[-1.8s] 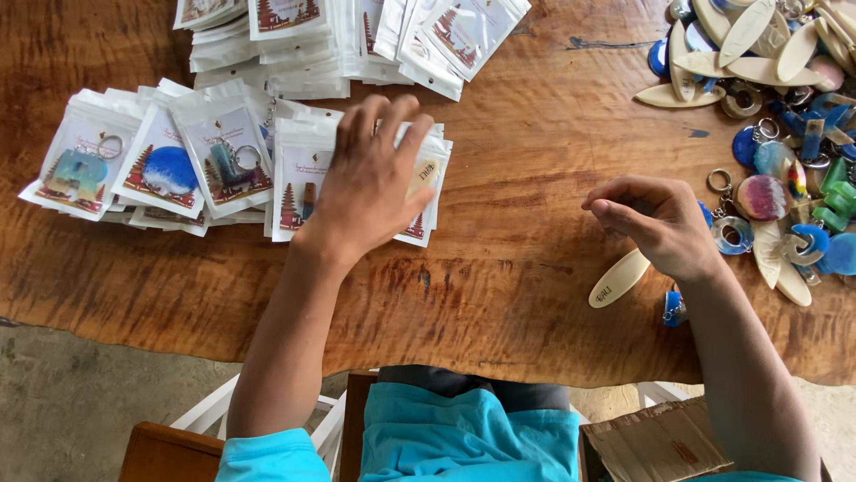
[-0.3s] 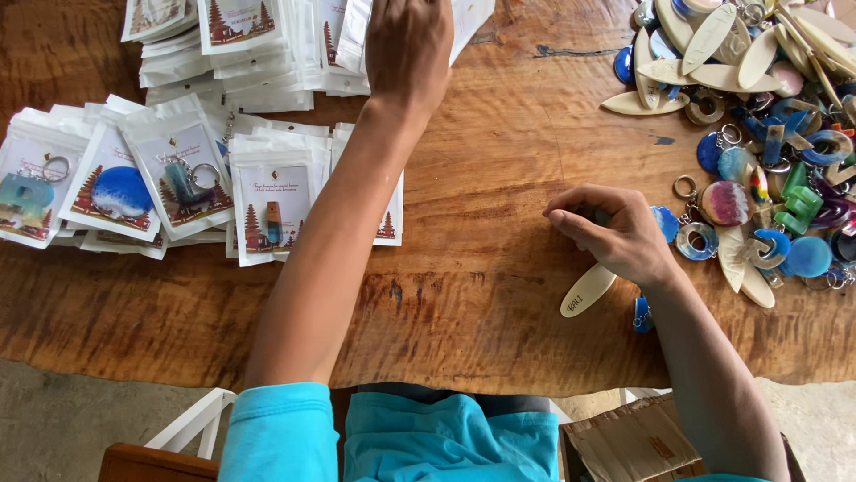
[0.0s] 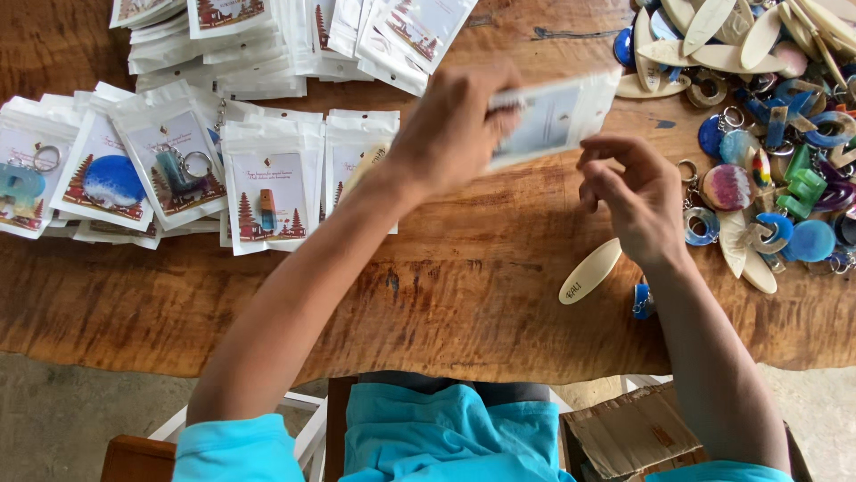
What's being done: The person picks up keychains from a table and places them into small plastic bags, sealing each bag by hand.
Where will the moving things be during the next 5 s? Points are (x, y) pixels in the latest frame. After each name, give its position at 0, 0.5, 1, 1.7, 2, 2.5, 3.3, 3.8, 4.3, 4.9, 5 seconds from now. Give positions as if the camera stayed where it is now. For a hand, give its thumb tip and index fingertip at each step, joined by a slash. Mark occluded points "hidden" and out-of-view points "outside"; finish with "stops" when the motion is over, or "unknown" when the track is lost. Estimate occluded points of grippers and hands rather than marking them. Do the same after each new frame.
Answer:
white zip pouch with printed card: (546, 119) (516, 189) (513, 210) (516, 232) (515, 227) (517, 228) (514, 220) (508, 217) (499, 214) stops
blue and tan ring-shaped resin keychain: (706, 87) (706, 87) (706, 87) (706, 87) (706, 87) (710, 92) (704, 114) (617, 175) (562, 212) (554, 216) (549, 221)
left hand: (506, 105)/(505, 93) (493, 185)/(502, 166) (543, 263)/(550, 173) (548, 274)/(549, 192) (539, 267)/(551, 189) (553, 274)/(542, 186) (545, 268)/(533, 180) (541, 260)/(529, 174) (531, 256)/(528, 171) (528, 257)/(529, 176) (528, 258)/(530, 178)
right hand: (580, 171)/(576, 158) (575, 187)/(569, 189) (548, 227)/(553, 231) (537, 231)/(535, 215) (548, 220)/(546, 220) (689, 119)/(718, 85) (756, 104)/(710, 115) (647, 139)/(620, 162) (565, 211)/(552, 187) (553, 220)/(562, 195) (547, 220)/(562, 198)

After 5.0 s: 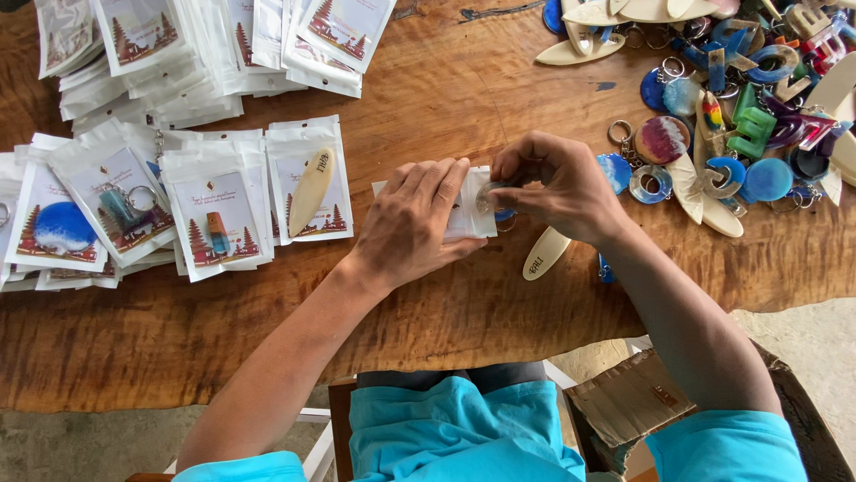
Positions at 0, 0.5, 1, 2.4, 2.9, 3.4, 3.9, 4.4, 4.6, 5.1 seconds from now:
white zip pouch with printed card: (435, 205) (431, 200) (429, 199) hidden (438, 210) (454, 219) (465, 198) (478, 200) (476, 193) (484, 205)
blue and tan ring-shaped resin keychain: (496, 199) (486, 197) (484, 194) (469, 209) (470, 211) (474, 227) (463, 204) (457, 205) (459, 197) (458, 209)
right hand: (490, 199)/(502, 175) (488, 194)/(498, 188) (497, 184)/(505, 167) (491, 212)/(495, 183) (483, 217)/(481, 214) (483, 234)/(484, 226) (485, 218)/(478, 213) (482, 216)/(484, 205) (485, 202)/(487, 201) (483, 213)/(499, 209)

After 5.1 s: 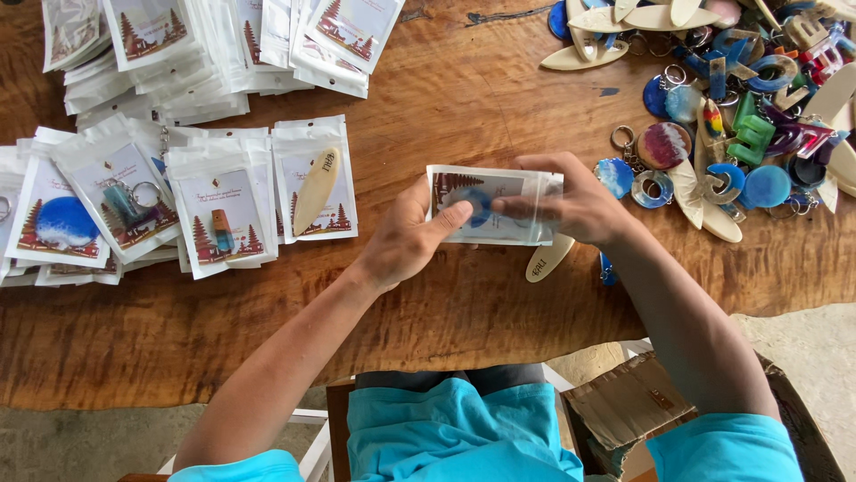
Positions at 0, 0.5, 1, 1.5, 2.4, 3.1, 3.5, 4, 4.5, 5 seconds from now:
white zip pouch with printed card: (492, 205) (465, 173) (486, 198) (478, 191) (490, 200) (489, 174) (479, 235) (410, 219) (330, 193) (314, 186)
blue and tan ring-shaped resin keychain: (468, 208) (442, 181) (462, 202) (453, 194) (467, 203) (469, 191) (464, 258) (398, 244) (330, 215) hidden
left hand: (471, 201)/(478, 186) (444, 174)/(454, 167) (466, 194)/(472, 190) (458, 187)/(459, 182) (465, 192)/(470, 186) (455, 179)/(463, 173) (479, 201)/(481, 199) (405, 186)/(404, 186) (333, 165)/(289, 112) (350, 192)/(325, 128)
right hand: (491, 213)/(506, 209) (519, 171)/(518, 175) (490, 208)/(506, 200) (513, 210)/(519, 211) (494, 208)/(500, 204) (518, 157)/(519, 161) (492, 213)/(507, 227) (489, 212)/(487, 214) stops

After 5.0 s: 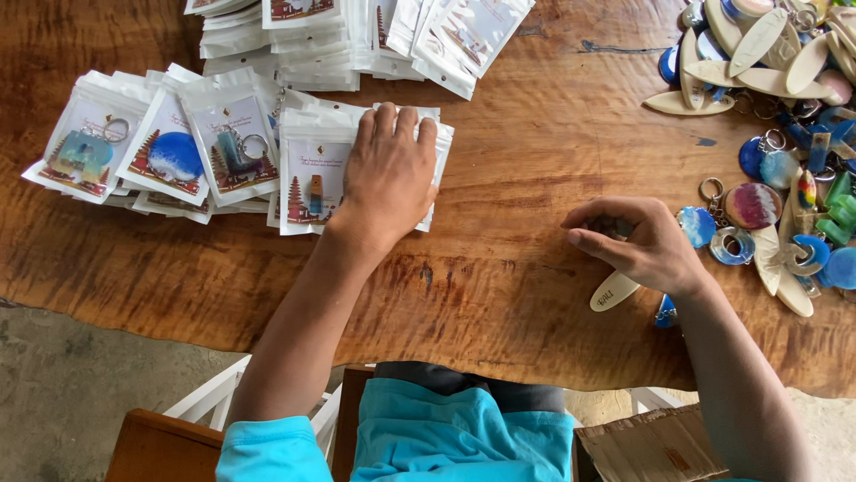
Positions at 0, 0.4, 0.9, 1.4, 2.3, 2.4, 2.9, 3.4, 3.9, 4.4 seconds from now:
white zip pouch with printed card: (477, 27) (477, 27) (502, 7) (586, 158) (554, 215) (554, 216) (548, 217) (534, 204) (526, 195) (533, 208)
small wooden surfboard charm: (689, 103) (689, 103) (689, 103) (689, 103) (691, 104) (688, 108) (672, 101) (640, 148) (594, 186) (546, 222)
left hand: (433, 188)/(428, 122) (507, 106)/(474, 41) (497, 47)/outside (551, 199)/(591, 117) (562, 252)/(592, 180) (561, 253)/(594, 181) (555, 257)/(586, 182) (548, 243)/(571, 169) (551, 228)/(563, 160) (560, 242)/(576, 175)
right hand: (569, 235)/(567, 234) (569, 232)/(566, 235) (571, 229)/(566, 232) (647, 165)/(631, 150) (713, 131)/(744, 97) (694, 129)/(754, 84) (690, 133)/(715, 117) (687, 160)/(695, 151) (640, 197)/(650, 181) (588, 232)/(588, 227)

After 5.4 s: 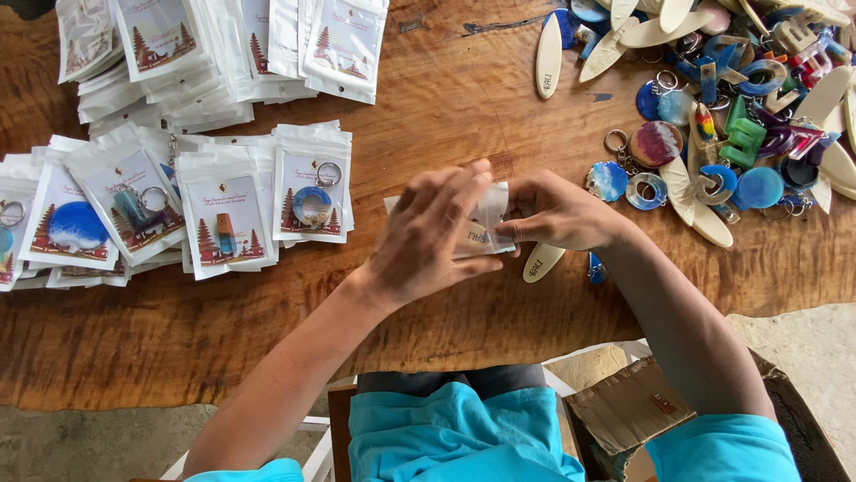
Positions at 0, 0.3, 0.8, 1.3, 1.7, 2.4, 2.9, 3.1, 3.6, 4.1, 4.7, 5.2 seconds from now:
white zip pouch with printed card: (452, 221) (464, 194) (466, 196) (467, 201) (471, 202) (473, 191) (458, 247) (454, 240) (443, 225) (306, 160) (312, 179) (302, 182)
small wooden surfboard charm: (461, 232) (459, 199) (455, 198) (459, 202) (456, 201) (466, 198) (456, 256) (452, 248) (441, 233) (320, 165) (324, 175) hidden
left hand: (499, 253)/(489, 172) (419, 186)/(411, 133) (418, 184)/(434, 180) (416, 182)/(428, 183) (425, 175)/(442, 178) (423, 173)/(423, 161) (471, 212)/(464, 228) (462, 205)/(456, 226) (442, 202)/(432, 169) (331, 150)/(301, 111) (371, 178)/(304, 110) (385, 122)/(318, 56)
right hand: (493, 243)/(480, 229) (499, 220)/(491, 209) (495, 226)/(493, 225) (498, 237)/(504, 238) (491, 237)/(485, 231) (512, 174)/(508, 175) (486, 218)/(495, 230) (481, 221)/(490, 233) (478, 217)/(484, 225) (481, 216)/(472, 205) (477, 221)/(469, 209) (473, 222)/(467, 212)

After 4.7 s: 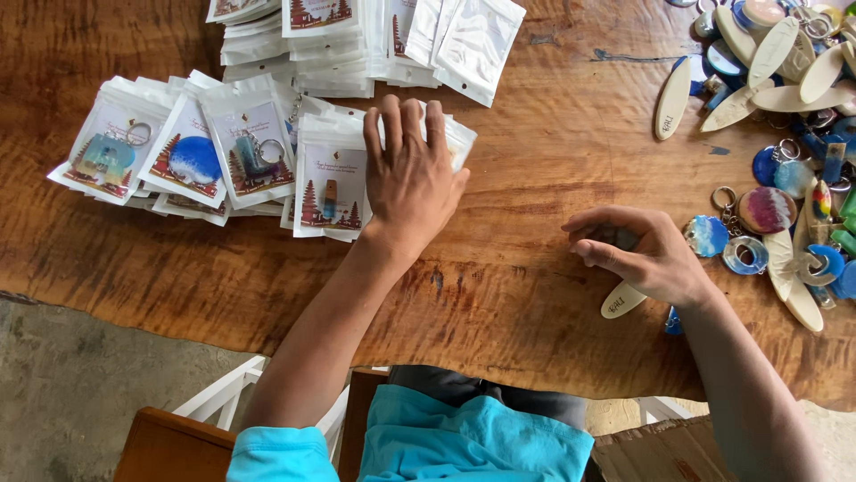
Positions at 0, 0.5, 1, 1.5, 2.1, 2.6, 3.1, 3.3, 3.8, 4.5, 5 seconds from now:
small wooden surfboard charm: (439, 166) hidden hidden hidden (419, 176) stops
white zip pouch with printed card: (477, 48) (477, 48) (485, 28) (525, 25) (565, 210) (555, 222) (554, 228) (556, 230) (556, 229) (555, 218) (548, 210)
small wooden surfboard charm: (673, 99) (673, 99) (673, 99) (673, 99) (673, 99) (673, 99) (673, 99) (673, 99) (673, 99) (674, 95) (648, 116)
left hand: (471, 178)/(432, 99) (497, 127)/(456, 50) (499, 83)/(455, 3) (487, 49)/(502, 0) (548, 192)/(554, 145) (611, 268)/(609, 186) (612, 276)/(606, 193) (611, 281)/(610, 198) (589, 272)/(607, 197) (595, 261)/(593, 184) (590, 249)/(584, 173)
right hand: (577, 246)/(568, 231) (575, 246)/(566, 235) (576, 246)/(564, 237) (578, 242)/(569, 229) (621, 196)/(618, 203) (594, 224)/(606, 234) (589, 227)/(596, 224) (583, 233)/(584, 215) (591, 228)/(592, 224) (643, 117)/(686, 117) (669, 143)/(682, 140)

